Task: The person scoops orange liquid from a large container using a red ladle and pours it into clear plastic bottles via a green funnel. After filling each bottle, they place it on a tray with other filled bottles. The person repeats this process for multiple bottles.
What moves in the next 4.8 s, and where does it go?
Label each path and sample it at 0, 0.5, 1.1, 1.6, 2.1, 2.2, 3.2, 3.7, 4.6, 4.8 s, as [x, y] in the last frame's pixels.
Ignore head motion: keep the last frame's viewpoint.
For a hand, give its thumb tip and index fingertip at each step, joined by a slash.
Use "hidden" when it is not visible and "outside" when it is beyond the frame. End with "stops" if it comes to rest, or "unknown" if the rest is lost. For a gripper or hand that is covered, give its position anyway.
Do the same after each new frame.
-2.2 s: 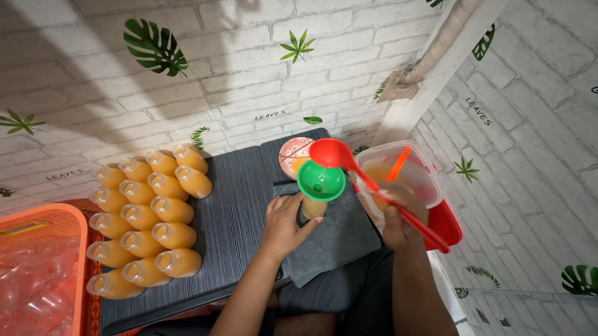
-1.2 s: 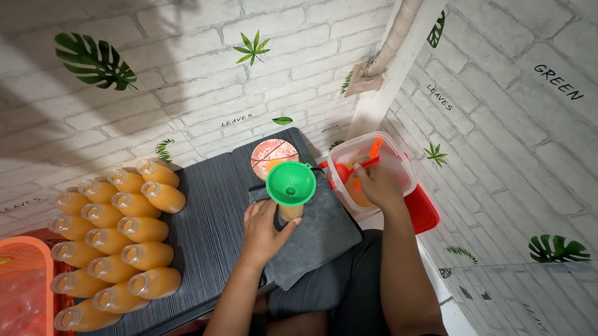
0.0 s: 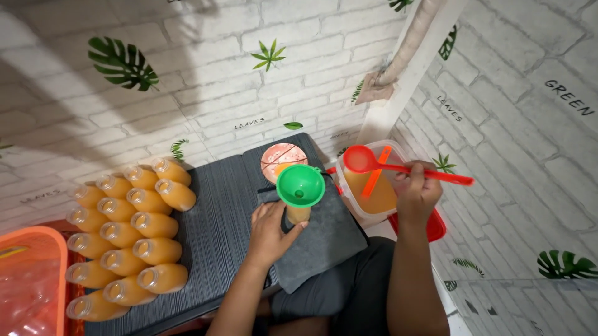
red plastic ladle: [394, 169] [371, 180] [357, 180] [354, 178] [344, 183] [340, 186] [402, 173] [372, 176] [379, 171] [384, 171]
right hand: [419, 166]/[404, 168] [403, 190]/[385, 181] [385, 193]/[371, 181] [379, 190]/[367, 180] [367, 197]/[360, 189] [361, 202]/[356, 195] [406, 173]/[412, 184] [368, 182]/[368, 180] [380, 173]/[376, 172] [386, 170]/[382, 172]

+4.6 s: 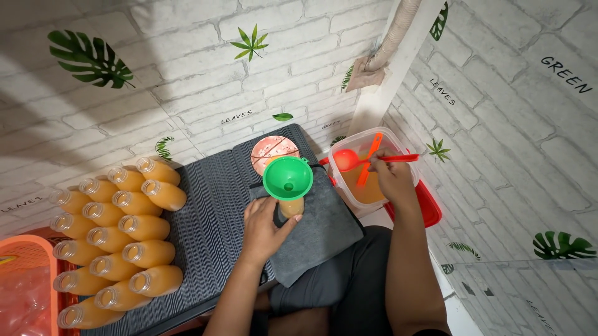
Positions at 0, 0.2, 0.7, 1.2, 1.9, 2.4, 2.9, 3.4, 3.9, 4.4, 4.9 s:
red plastic ladle: [372, 161] [377, 160] [387, 159] [379, 168] [355, 175] [342, 176] [340, 176] [369, 164] [360, 174] [361, 164] [375, 158]
right hand: [372, 162]/[369, 162] [379, 159]/[375, 162] [393, 158]/[387, 161] [394, 172]/[382, 173] [368, 187]/[362, 184] [353, 191]/[347, 186] [351, 194]/[348, 190] [369, 168]/[372, 165] [354, 180]/[355, 181] [363, 172]/[358, 167] [381, 156]/[374, 159]

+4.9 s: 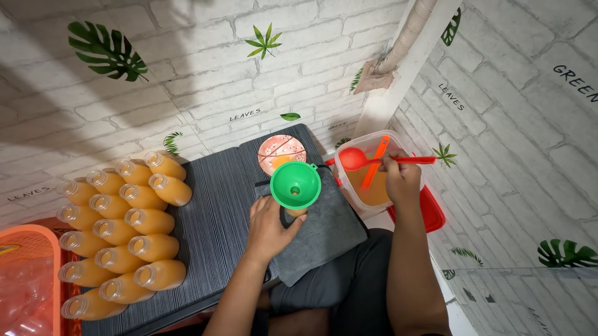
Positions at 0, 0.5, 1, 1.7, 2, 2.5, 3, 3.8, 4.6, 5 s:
red plastic ladle: [381, 161] [390, 161] [376, 176] [350, 178] [346, 177] [347, 175] [348, 179] [348, 178] [364, 171] [367, 166]
right hand: [387, 159]/[381, 161] [400, 162]/[393, 164] [392, 181]/[382, 182] [361, 191]/[355, 187] [358, 192]/[350, 186] [358, 192]/[351, 187] [361, 197]/[355, 192] [364, 197]/[357, 191] [361, 176]/[359, 174] [368, 169]/[364, 165]

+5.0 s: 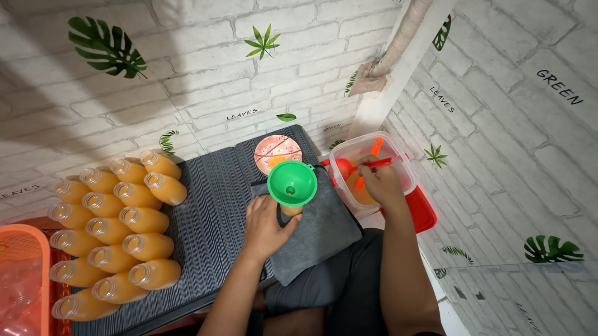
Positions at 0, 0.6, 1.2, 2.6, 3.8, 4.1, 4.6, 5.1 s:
red plastic ladle: [361, 166] [382, 160] [381, 169] [340, 186] [344, 175] [345, 175] [386, 161] [360, 168]
right hand: [362, 169]/[358, 165] [389, 158]/[384, 162] [393, 169]/[386, 170] [349, 192]/[343, 190] [354, 187]/[349, 184] [354, 189]/[349, 187] [389, 161]/[386, 165] [358, 176]/[357, 172]

